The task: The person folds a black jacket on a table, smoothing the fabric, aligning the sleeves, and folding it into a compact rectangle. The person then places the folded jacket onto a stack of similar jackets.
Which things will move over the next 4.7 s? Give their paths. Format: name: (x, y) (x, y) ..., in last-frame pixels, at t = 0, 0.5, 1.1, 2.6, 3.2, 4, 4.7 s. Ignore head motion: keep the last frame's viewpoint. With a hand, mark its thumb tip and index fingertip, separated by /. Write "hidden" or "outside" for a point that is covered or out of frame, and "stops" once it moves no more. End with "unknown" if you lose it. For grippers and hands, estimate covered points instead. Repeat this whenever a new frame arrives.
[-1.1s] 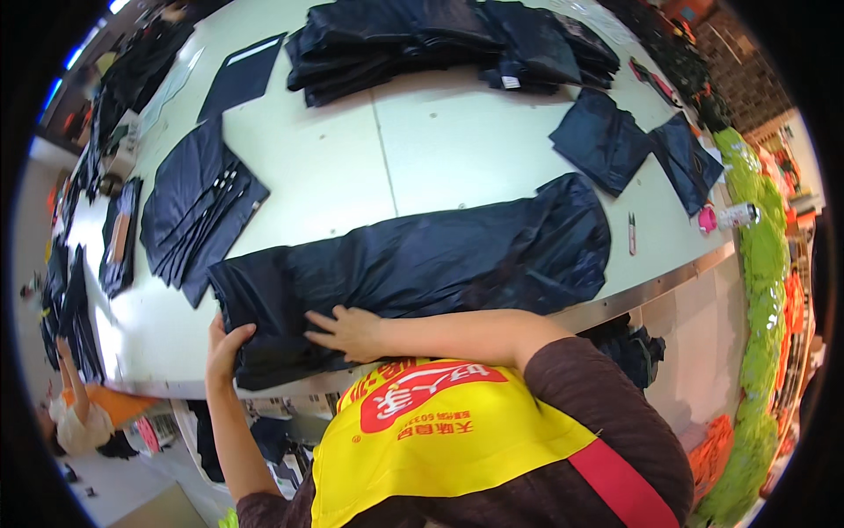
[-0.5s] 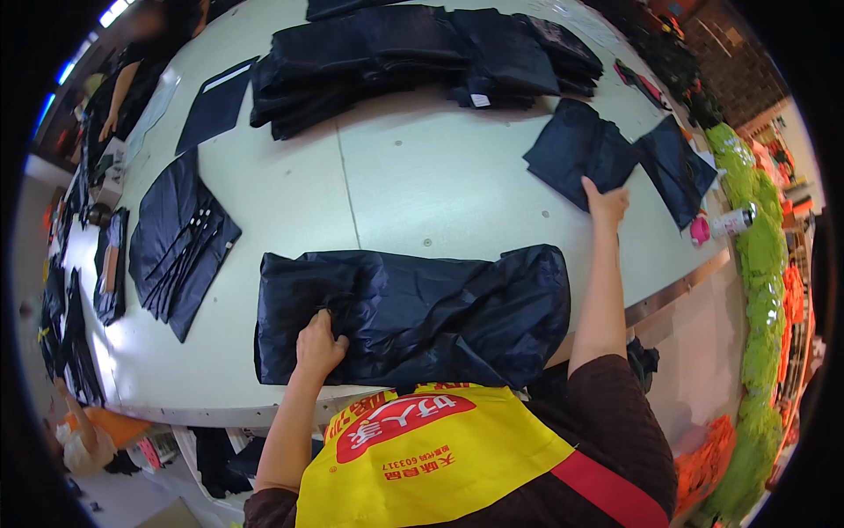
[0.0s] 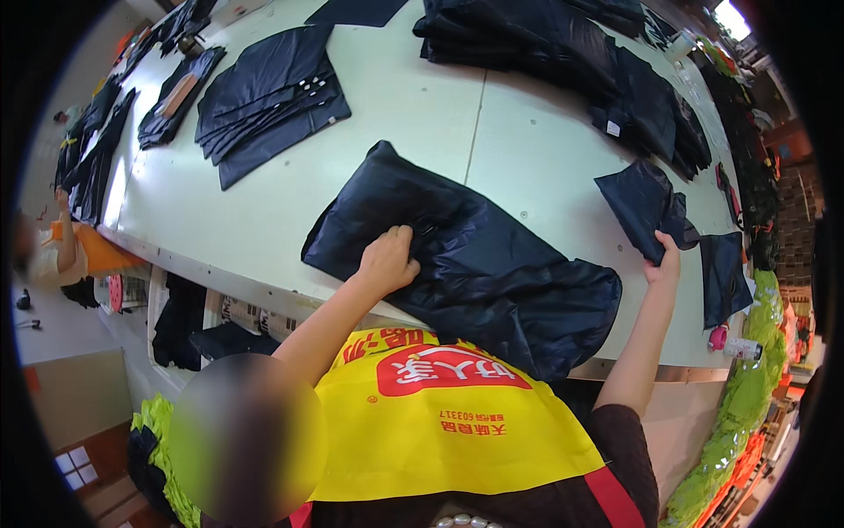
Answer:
black jacket: (462, 268) (509, 320) (509, 320) (474, 288) (431, 264) (451, 204) (452, 204)
small folded black garment: (642, 207) (446, 260) (471, 262) (412, 222) hidden hidden hidden
left hand: (411, 261)/(406, 236) (377, 202)/(405, 215) (413, 258)/(407, 227) (370, 212)/(363, 150) (391, 259)/(366, 237) (435, 299)/(437, 294) (421, 299)/(421, 295)
right hand: (656, 231)/(657, 229) (407, 345)/(414, 332) (556, 242)/(545, 239) (595, 349)/(614, 347) (495, 269)/(507, 249) (466, 288)/(458, 247) (460, 257)/(448, 245)

